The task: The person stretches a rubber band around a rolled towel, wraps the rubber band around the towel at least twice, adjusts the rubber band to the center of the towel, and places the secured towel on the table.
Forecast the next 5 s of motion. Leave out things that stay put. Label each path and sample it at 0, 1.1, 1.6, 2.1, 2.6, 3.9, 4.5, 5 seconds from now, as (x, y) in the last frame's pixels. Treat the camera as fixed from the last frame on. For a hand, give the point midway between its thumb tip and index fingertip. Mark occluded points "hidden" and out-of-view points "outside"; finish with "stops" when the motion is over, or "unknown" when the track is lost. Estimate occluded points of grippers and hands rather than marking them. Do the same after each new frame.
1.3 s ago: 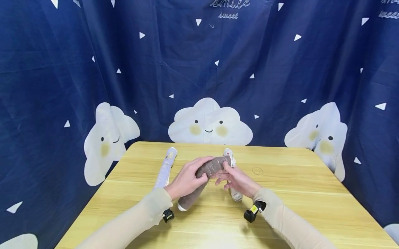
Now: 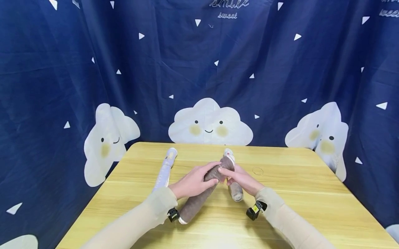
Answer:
brown rolled towel: (204, 190) (205, 184) (206, 176) (212, 178) (210, 175) (204, 181) stops
thin rubber band: hidden (218, 165) (221, 151) (224, 151) (222, 149) (221, 164) (223, 166) (223, 166)
left hand: (219, 172) (208, 160) (205, 154) (211, 155) (210, 152) (219, 167) (221, 165) (222, 171)
right hand: (217, 171) (222, 162) (232, 142) (234, 138) (231, 141) (221, 163) (228, 164) (226, 163)

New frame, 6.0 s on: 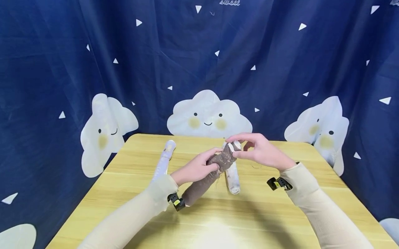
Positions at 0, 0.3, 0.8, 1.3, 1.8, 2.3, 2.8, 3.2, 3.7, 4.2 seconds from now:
brown rolled towel: (211, 175) (209, 177) (213, 181) (215, 177) (214, 184) (212, 186) (209, 187) (212, 182) (212, 182) (211, 185)
thin rubber band: (223, 161) (222, 164) (225, 163) (229, 165) (229, 168) (227, 171) (224, 170) (227, 165) hidden hidden
left hand: (222, 159) (221, 162) (228, 162) (229, 165) (225, 175) (222, 175) (219, 167) (227, 167) (228, 169) (222, 176)
right hand: (229, 149) (227, 152) (228, 152) (231, 155) (230, 158) (231, 158) (227, 159) (227, 153) (229, 157) (226, 160)

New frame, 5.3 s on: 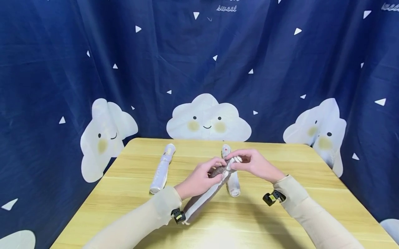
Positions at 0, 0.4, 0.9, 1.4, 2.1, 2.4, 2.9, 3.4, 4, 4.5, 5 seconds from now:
thin rubber band: (225, 171) (229, 170) hidden hidden (225, 180) (224, 176) (224, 175) hidden hidden (229, 179) (226, 174)
left hand: (224, 171) (228, 172) (229, 175) (224, 181) (220, 185) (221, 180) (225, 177) (227, 174) (225, 185) (223, 186) (223, 177)

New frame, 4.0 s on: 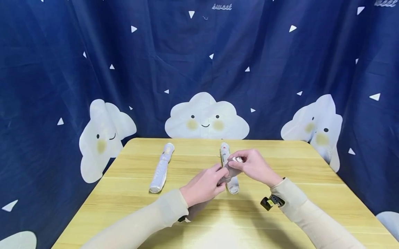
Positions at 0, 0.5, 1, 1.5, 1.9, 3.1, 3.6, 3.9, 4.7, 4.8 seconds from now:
brown rolled towel: (213, 188) (215, 187) (212, 186) (213, 183) (214, 179) (214, 181) (214, 175) (216, 182) stops
thin rubber band: hidden (227, 176) (223, 172) (227, 169) (230, 165) (228, 171) (230, 165) (230, 169) stops
left hand: (223, 182) (221, 183) (221, 175) (227, 175) (227, 171) (223, 180) (225, 174) stops

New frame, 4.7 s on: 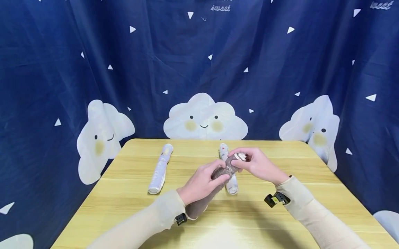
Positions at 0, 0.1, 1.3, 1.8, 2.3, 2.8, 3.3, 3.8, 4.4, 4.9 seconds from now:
thin rubber band: (228, 170) (228, 170) (227, 172) (226, 174) (225, 176) (224, 178) (222, 178) (225, 173) stops
left hand: (227, 174) (227, 174) (225, 178) (225, 175) (223, 179) (216, 186) (222, 182) (225, 178) (227, 175) (223, 182)

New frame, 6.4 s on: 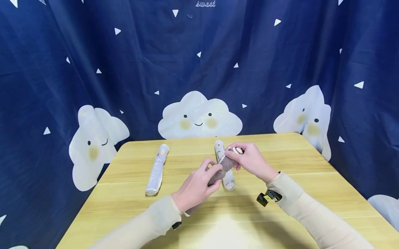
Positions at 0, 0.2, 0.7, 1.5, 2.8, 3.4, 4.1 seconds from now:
left hand: (221, 175) (220, 173) (216, 180) (211, 176) (216, 182) (211, 179) (216, 175)

